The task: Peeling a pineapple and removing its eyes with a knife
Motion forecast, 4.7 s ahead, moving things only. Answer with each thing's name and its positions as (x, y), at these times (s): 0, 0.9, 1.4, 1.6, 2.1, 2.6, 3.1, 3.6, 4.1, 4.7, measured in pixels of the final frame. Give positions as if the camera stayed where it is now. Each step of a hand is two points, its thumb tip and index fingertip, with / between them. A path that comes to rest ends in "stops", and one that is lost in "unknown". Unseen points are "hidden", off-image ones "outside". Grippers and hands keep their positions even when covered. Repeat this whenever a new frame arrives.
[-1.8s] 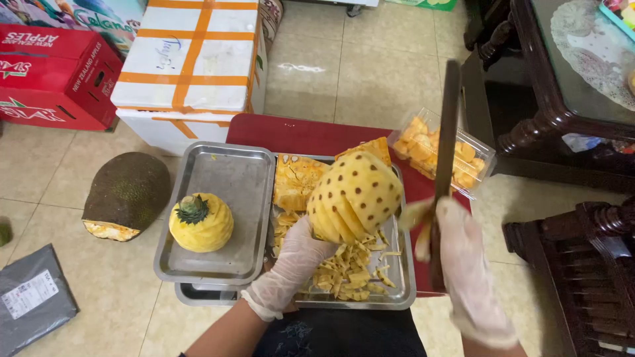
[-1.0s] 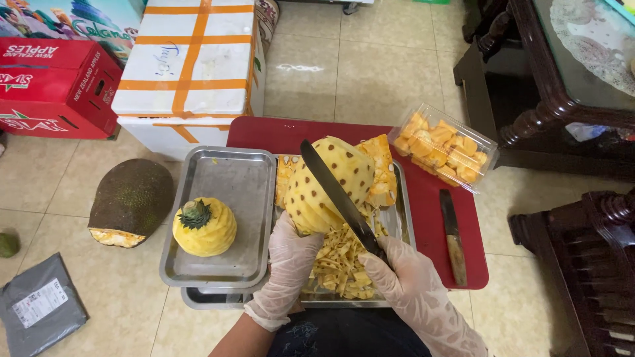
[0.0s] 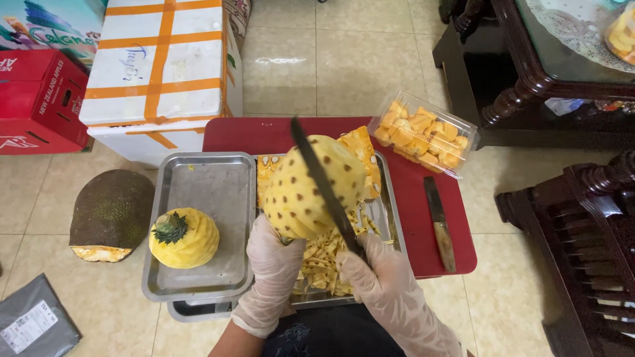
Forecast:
peeled pineapple with brown eyes: (314, 188) (302, 161) (309, 172) (310, 175) (310, 176) (316, 186) (312, 189) (313, 188) (316, 191) (323, 196)
large wooden-handled knife: (342, 223) (341, 181) (360, 202) (371, 217) (365, 212) (368, 200) (413, 179) (345, 231) (343, 224) (348, 218)
left hand: (300, 231)/(285, 210) (292, 195)/(274, 187) (298, 219)/(285, 199) (298, 213)/(287, 202) (299, 219)/(283, 202) (301, 228)/(282, 202) (291, 233)/(280, 208) (306, 238)/(299, 210) (309, 240)/(299, 208) (313, 247)/(308, 217)
right hand: (343, 254)/(343, 258) (341, 214)/(329, 238) (364, 235)/(332, 266) (396, 222)/(347, 254) (386, 217)/(342, 255) (388, 207)/(354, 221) (419, 210)/(376, 235) (353, 264)/(352, 244) (345, 256)/(343, 227) (349, 252)/(338, 274)

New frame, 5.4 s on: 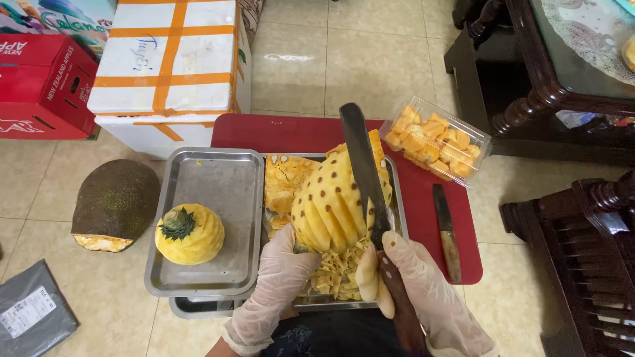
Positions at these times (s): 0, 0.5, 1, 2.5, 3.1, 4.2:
peeled pineapple with brown eyes: (337, 201) (340, 199) (320, 190) (329, 200) (336, 199) (334, 209)
large wooden-handled knife: (380, 226) (376, 204) (380, 225) (361, 211) (395, 228) (388, 219)
left hand: (317, 255)/(318, 224) (319, 246)/(316, 222) (315, 234)/(306, 206) (322, 234)/(306, 212) (335, 245)/(324, 216) (326, 253)/(321, 228)
right hand: (390, 231)/(359, 274) (385, 206)/(356, 250) (376, 252)/(367, 262) (364, 242)/(355, 249) (413, 240)/(374, 280) (405, 230)/(367, 273)

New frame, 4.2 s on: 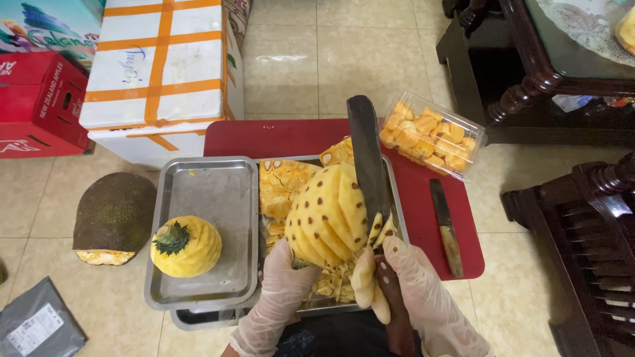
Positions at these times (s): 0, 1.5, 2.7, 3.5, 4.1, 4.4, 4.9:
peeled pineapple with brown eyes: (328, 215) (316, 203) (322, 211) (335, 219) (323, 213) stops
large wooden-handled knife: (379, 226) (350, 244) (366, 243) (368, 229) (359, 248) (355, 244) (357, 236)
left hand: (323, 261)/(316, 234) (310, 257)/(305, 233) (305, 271)/(299, 259) (321, 273)/(318, 251) (303, 277)/(307, 260) (311, 277)/(311, 251) (311, 270)/(309, 241)
right hand: (396, 238)/(361, 282) (355, 272)/(358, 281) (381, 254)/(360, 297) (375, 235)/(358, 280) (368, 278)/(361, 269) (363, 276)/(353, 259) (362, 268)/(354, 268)

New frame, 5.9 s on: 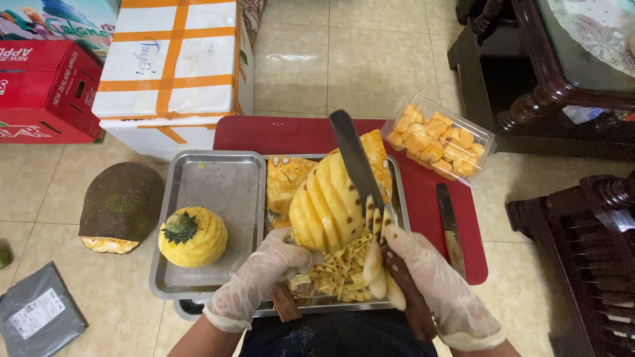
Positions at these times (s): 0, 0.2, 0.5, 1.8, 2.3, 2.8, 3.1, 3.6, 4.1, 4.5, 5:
peeled pineapple with brown eyes: (331, 201) (330, 186) (336, 163) (326, 156) (325, 155) (332, 158) (332, 162) (333, 170) (326, 170) stops
large wooden-handled knife: (380, 224) (379, 203) (387, 158) (370, 184) (367, 165) (398, 179) (393, 186) (384, 181) (403, 166) (367, 210) (365, 211)
left hand: (304, 267)/(314, 249) (315, 248)/(317, 228) (332, 207)/(330, 191) (313, 210)/(314, 187) (309, 204)/(308, 184) (316, 217)/(319, 201) (316, 223)/(320, 207) (318, 223)/(322, 205) (314, 218)/(312, 204) (309, 229)/(320, 230) (306, 228)/(319, 233)
right hand: (390, 226)/(367, 272) (387, 204)/(366, 251) (391, 168)/(382, 203) (373, 207)/(365, 216) (368, 184)/(362, 203) (413, 188)/(381, 231) (410, 193)/(379, 206) (398, 182)/(370, 227) (411, 183)/(386, 219) (367, 228)/(357, 211) (367, 228)/(357, 216)

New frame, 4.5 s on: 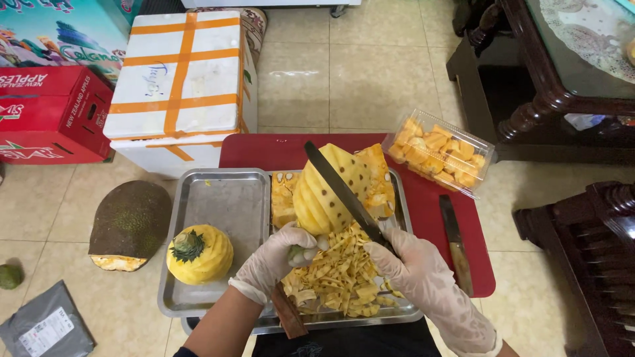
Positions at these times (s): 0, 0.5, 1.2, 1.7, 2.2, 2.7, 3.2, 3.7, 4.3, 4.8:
peeled pineapple with brown eyes: (330, 189) (326, 189) (334, 194) (327, 191) (326, 195) (327, 200) (331, 206) (318, 200) (322, 218) (346, 226)
large wooden-handled knife: (368, 225) (366, 225) (364, 209) (381, 208) (373, 214) (373, 216) (370, 203) (384, 207) (365, 218) (366, 219)
left hand: (313, 243)/(324, 245) (310, 243)/(323, 247) (311, 252)/(325, 251) (311, 246)/(324, 252) (310, 251)/(321, 258) (309, 254)/(321, 252) (311, 262)/(316, 264) (309, 255)/(313, 258) (315, 273)/(312, 266) (320, 279)/(330, 292)
right hand: (368, 242)/(360, 225) (368, 243)/(359, 230) (360, 224)/(384, 251) (393, 220)/(368, 257) (380, 212)/(364, 259) (382, 217)/(365, 261) (377, 202)/(362, 247) (395, 203)/(369, 240) (373, 207)/(357, 249) (381, 197)/(364, 226)

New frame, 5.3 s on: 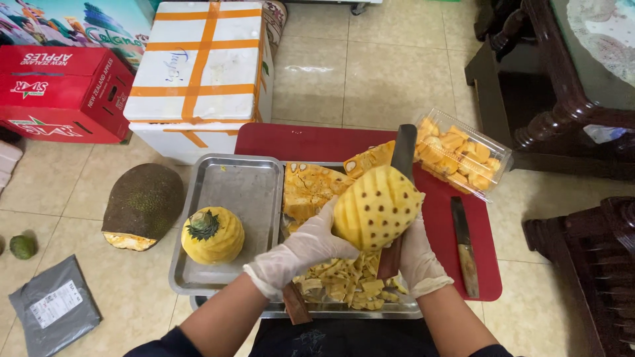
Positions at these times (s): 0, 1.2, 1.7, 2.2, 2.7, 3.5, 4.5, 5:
peeled pineapple with brown eyes: (376, 208) (335, 169) (332, 172) (342, 176) (341, 172) (341, 176) (343, 184) (326, 179)
large wooden-handled knife: (398, 201) (370, 199) (365, 205) (367, 189) (392, 194) (387, 199) (382, 188) (388, 207)
left hand: (372, 261)/(346, 197) (331, 196)/(321, 175) (323, 199)/(314, 173) (330, 203)/(319, 178) (349, 207)/(331, 179) (345, 212)/(330, 185) (335, 213)/(328, 197) (332, 212)/(315, 188)
right hand: (403, 176)/(377, 198) (368, 215)/(378, 224) (366, 226)/(362, 211) (368, 207)/(373, 233) (401, 203)/(376, 243) (397, 203)/(374, 246) (389, 187)/(369, 233) (399, 207)/(373, 243)

